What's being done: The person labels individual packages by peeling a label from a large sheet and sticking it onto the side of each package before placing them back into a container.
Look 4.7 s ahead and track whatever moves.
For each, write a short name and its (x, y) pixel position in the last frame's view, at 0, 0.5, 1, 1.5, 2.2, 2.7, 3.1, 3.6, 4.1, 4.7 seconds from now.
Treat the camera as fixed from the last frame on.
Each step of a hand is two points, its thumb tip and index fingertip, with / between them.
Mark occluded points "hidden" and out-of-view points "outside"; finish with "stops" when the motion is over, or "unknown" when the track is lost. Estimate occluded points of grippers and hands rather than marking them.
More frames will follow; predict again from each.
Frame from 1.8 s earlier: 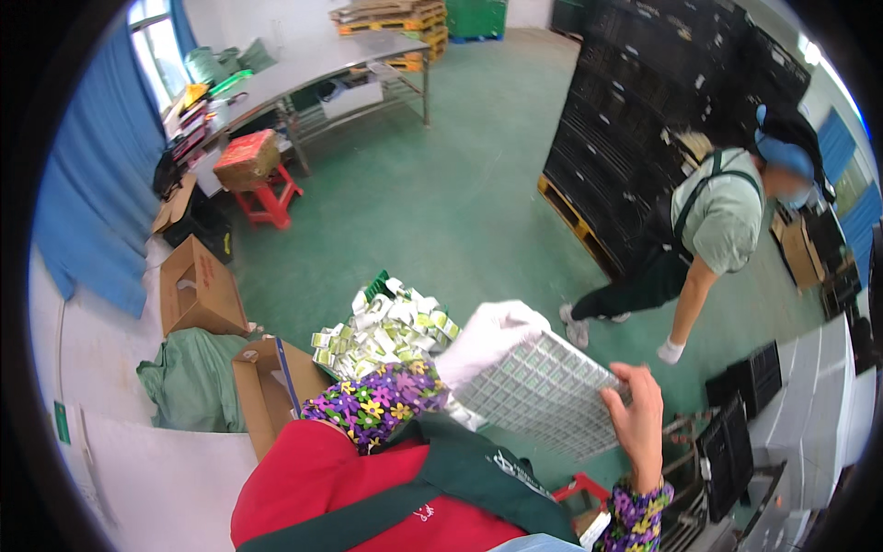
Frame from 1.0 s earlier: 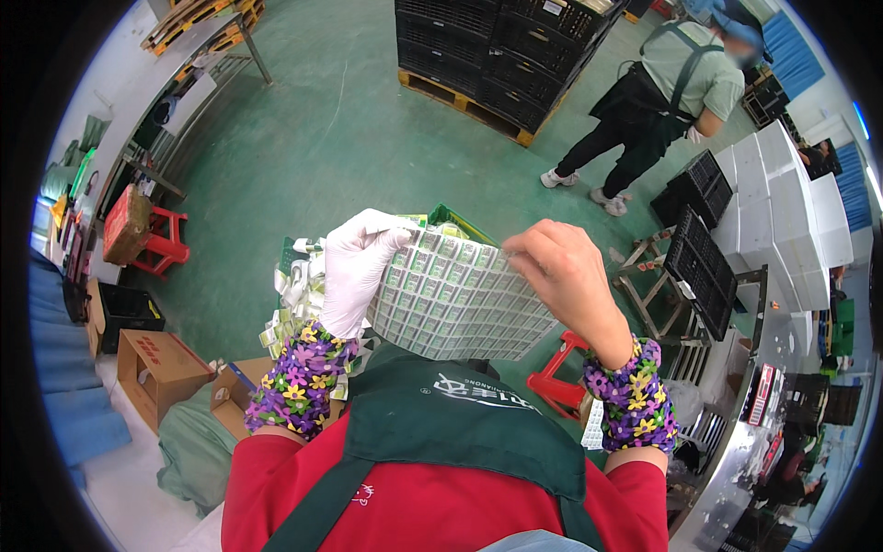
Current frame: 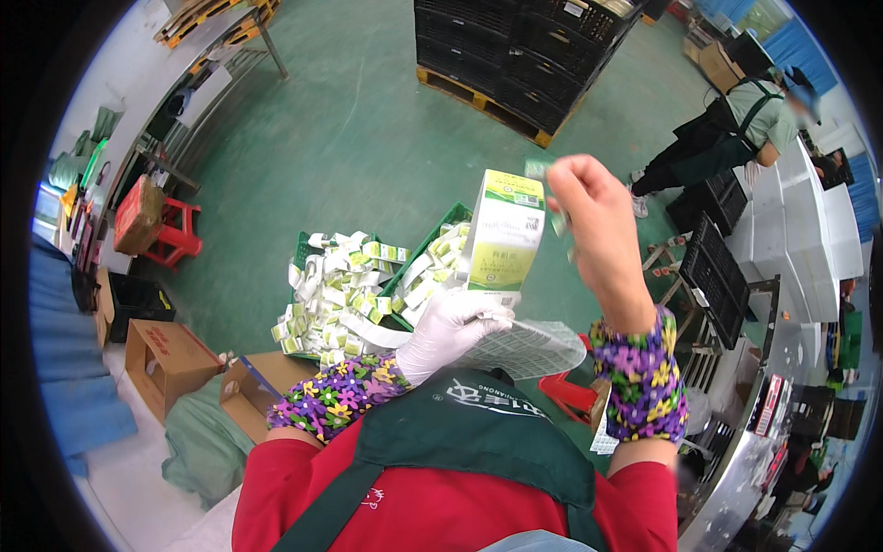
large sheet of small stickers: (521, 348) (508, 306) (523, 331) (507, 334) (514, 327) (508, 325) (488, 318) (483, 310) (478, 314) (491, 335)
long strip of green and white package labels: (504, 235) (484, 265) (508, 248) (477, 271) (482, 270) (488, 279) (453, 241) (460, 249) (453, 241) (497, 204)
left hand: (505, 326)/(506, 311) (505, 319)/(505, 300) (505, 338)/(499, 327) (507, 323)/(502, 309) (504, 322)/(499, 306) (504, 331)/(505, 317) (463, 261)/(467, 257) (461, 265)/(458, 261) (450, 253)/(449, 253) (491, 292)/(484, 284)
right hand: (552, 170)/(550, 181) (519, 258)/(532, 270) (545, 207)/(541, 216) (509, 273)/(519, 251) (531, 259)/(538, 224) (500, 273)/(508, 244) (530, 294)/(542, 275) (523, 284)/(525, 263) (514, 283)/(517, 282) (532, 128)/(528, 140)

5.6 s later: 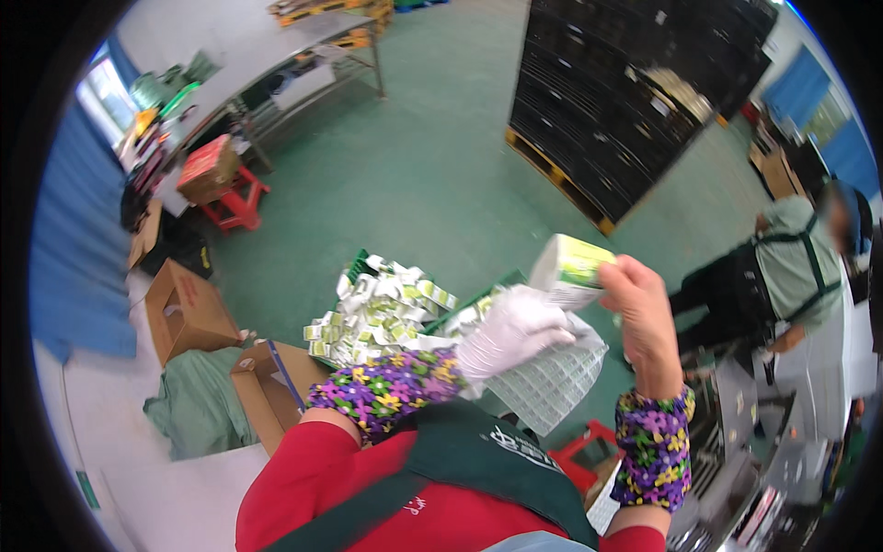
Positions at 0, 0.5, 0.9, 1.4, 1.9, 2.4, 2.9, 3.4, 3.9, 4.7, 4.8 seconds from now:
large sheet of small stickers: (549, 375) (565, 372) (569, 373) (558, 367) (560, 381) (565, 373) (556, 371) (548, 365) (567, 381) (572, 362) (569, 366)
long strip of green and white package labels: (571, 270) (573, 271) (550, 283) (542, 301) (556, 298) (549, 319) (535, 292) (540, 296) (581, 291) (553, 319) (571, 301)
left hand: (565, 341)/(560, 329) (563, 352)/(559, 343) (558, 350)/(555, 341) (559, 349)/(555, 338) (558, 361)/(555, 354) (562, 367)/(560, 354) (545, 317)/(552, 311) (551, 315)/(555, 315) (556, 368)/(556, 362) (557, 367)/(559, 357) (553, 371)/(555, 364)
right hand: (599, 265)/(599, 277) (606, 231)/(601, 249) (615, 264)/(608, 261) (577, 304)/(591, 301) (611, 283)/(609, 269) (574, 317)/(576, 297) (579, 348)/(586, 340) (568, 343)/(570, 339) (625, 245)/(618, 254) (574, 308)/(568, 321) (592, 282)/(585, 291)

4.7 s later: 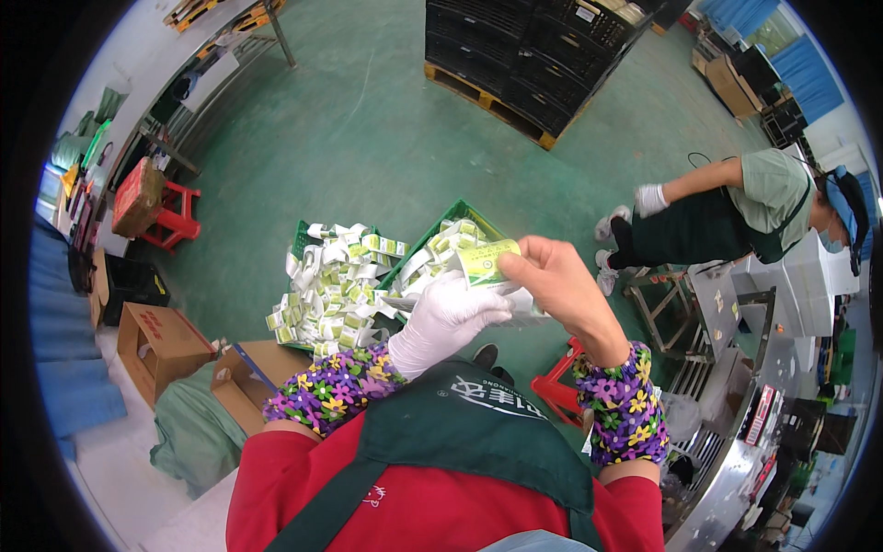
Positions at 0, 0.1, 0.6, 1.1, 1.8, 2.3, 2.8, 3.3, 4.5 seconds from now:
large sheet of small stickers: (519, 309) (518, 311) (507, 324) (518, 312) (499, 323) (484, 309) (515, 293) (527, 297) (514, 303)
long strip of green and white package labels: (487, 264) (505, 239) (481, 252) (491, 248) (483, 256) (463, 229) (451, 223) (446, 220) (457, 233)
left hand: (503, 317)/(503, 306) (501, 321)/(501, 312) (503, 305)/(501, 292) (504, 323)/(499, 313) (501, 308)/(500, 297) (457, 237)/(460, 235) (446, 232)/(446, 232) (441, 226)/(444, 229) (457, 254)/(456, 244)
right hand: (508, 248)/(506, 262) (525, 214)/(518, 226) (517, 250)/(520, 237) (515, 239)/(515, 252) (508, 265)/(514, 240) (535, 295)/(543, 277) (618, 266)/(635, 248) (606, 280)/(614, 256) (575, 289)/(588, 263)

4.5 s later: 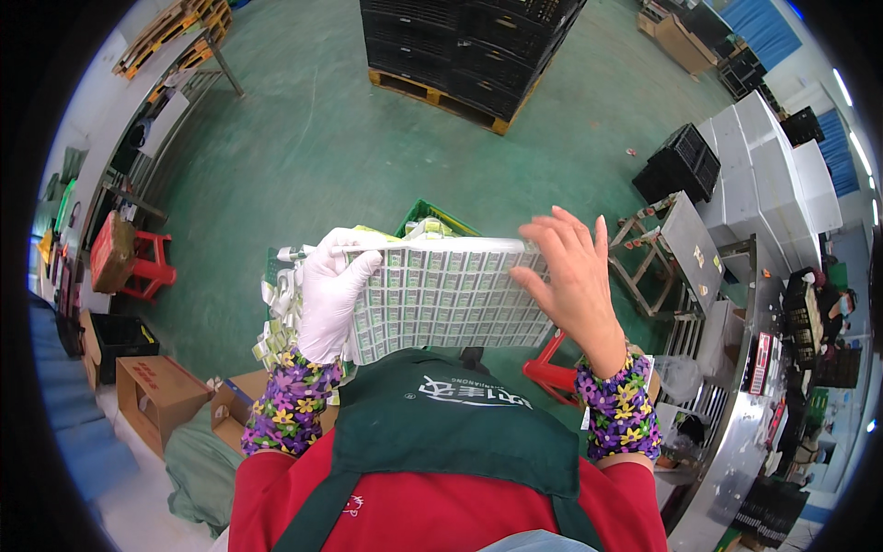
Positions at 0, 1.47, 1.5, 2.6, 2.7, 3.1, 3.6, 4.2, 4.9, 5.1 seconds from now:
large sheet of small stickers: (448, 295) (439, 318) (439, 318) (460, 331) (463, 337) (458, 334) (442, 325) (453, 327) (445, 324) (461, 331)
long strip of green and white package labels: (375, 233) (381, 243) (381, 243) (435, 228) (432, 233) (432, 265) (403, 253) (410, 245) (416, 264) (416, 254)
left hand: (378, 255)/(376, 244) (390, 263)/(391, 251) (390, 262)/(392, 250) (451, 312)/(445, 303) (450, 313)/(445, 305) (452, 319)/(448, 307) (441, 301)/(437, 295) stops
right hand: (517, 269)/(527, 239) (503, 276)/(497, 256) (502, 276)/(497, 256) (463, 132)/(459, 145) (460, 148)/(459, 158) (422, 203)/(425, 217) (444, 254)/(448, 267) (431, 259)/(441, 251) (457, 230)/(467, 245) (432, 264)/(456, 277)

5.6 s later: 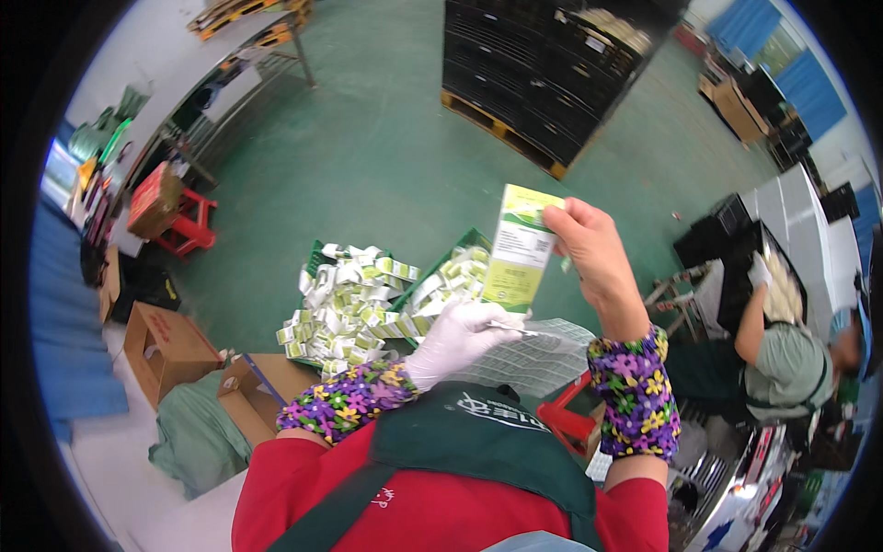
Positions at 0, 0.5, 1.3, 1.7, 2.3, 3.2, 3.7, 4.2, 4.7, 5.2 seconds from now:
large sheet of small stickers: (531, 359) (538, 359) (524, 321) (529, 358) (519, 349) (504, 337) (548, 322) (517, 330) (539, 340) (525, 337)
long strip of green and white package labels: (521, 248) (531, 254) (500, 286) (500, 256) (500, 297) (482, 266) (527, 261) (497, 278) (508, 274) (503, 287)
left hand: (515, 336)/(516, 327) (523, 340)/(528, 326) (520, 337)/(520, 324) (514, 339)/(512, 324) (514, 340)/(510, 329) (489, 280)/(494, 274) (515, 333)/(517, 324) (512, 326)/(510, 314) (514, 342)/(514, 330) (519, 335)/(518, 316)
right hand: (544, 207)/(544, 223) (562, 210)/(557, 223) (524, 285)/(535, 290) (565, 251)/(564, 237) (525, 288)/(532, 263) (541, 310)/(537, 307) (564, 192)/(559, 203) (529, 282)/(531, 294) (523, 270)/(517, 278) (542, 275)/(545, 261)

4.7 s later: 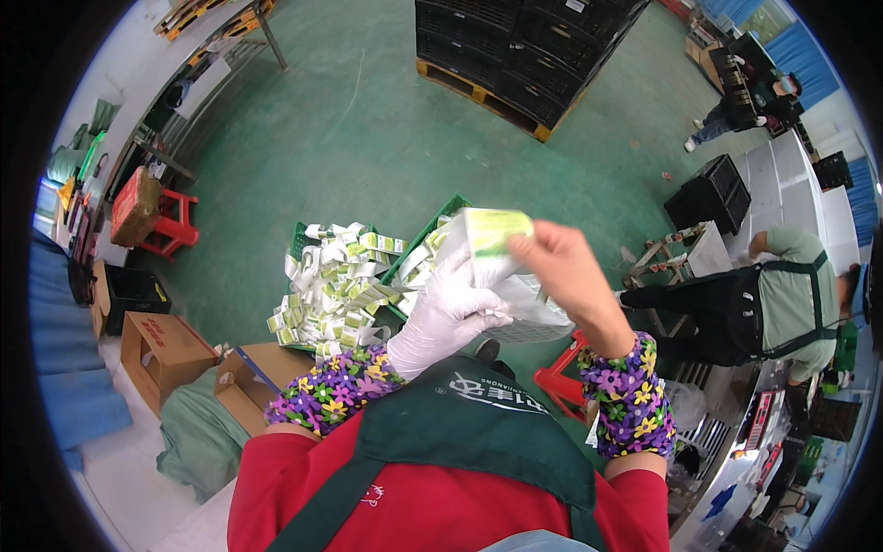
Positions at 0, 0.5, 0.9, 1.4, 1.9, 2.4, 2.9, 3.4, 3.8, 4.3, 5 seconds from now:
large sheet of small stickers: (530, 312) (514, 310) (522, 300) (502, 320) (498, 309) (495, 333) (496, 305) (506, 334) (497, 310) (500, 321) (504, 305)
long strip of green and white package labels: (491, 243) (487, 257) (493, 254) (484, 255) (469, 245) (477, 253) (470, 235) (479, 225) (470, 252) (499, 227) (479, 258)
left hand: (503, 315)/(502, 302) (507, 307)/(505, 287) (501, 322)/(502, 307) (501, 303)/(498, 290) (482, 278)/(486, 265) (483, 272)/(482, 269) (475, 250)/(482, 252) (486, 309)/(485, 304) (493, 302)/(490, 296) (490, 320)/(485, 313) (490, 313)/(485, 304)
right hand: (507, 238)/(501, 246) (528, 242)/(531, 226) (509, 247)/(515, 263) (515, 264)/(516, 235) (516, 284)/(526, 273) (504, 288)/(511, 258) (538, 252)/(538, 257) (543, 186)/(540, 200) (494, 260)/(507, 269) (539, 199)/(530, 202) (495, 258)/(500, 266)

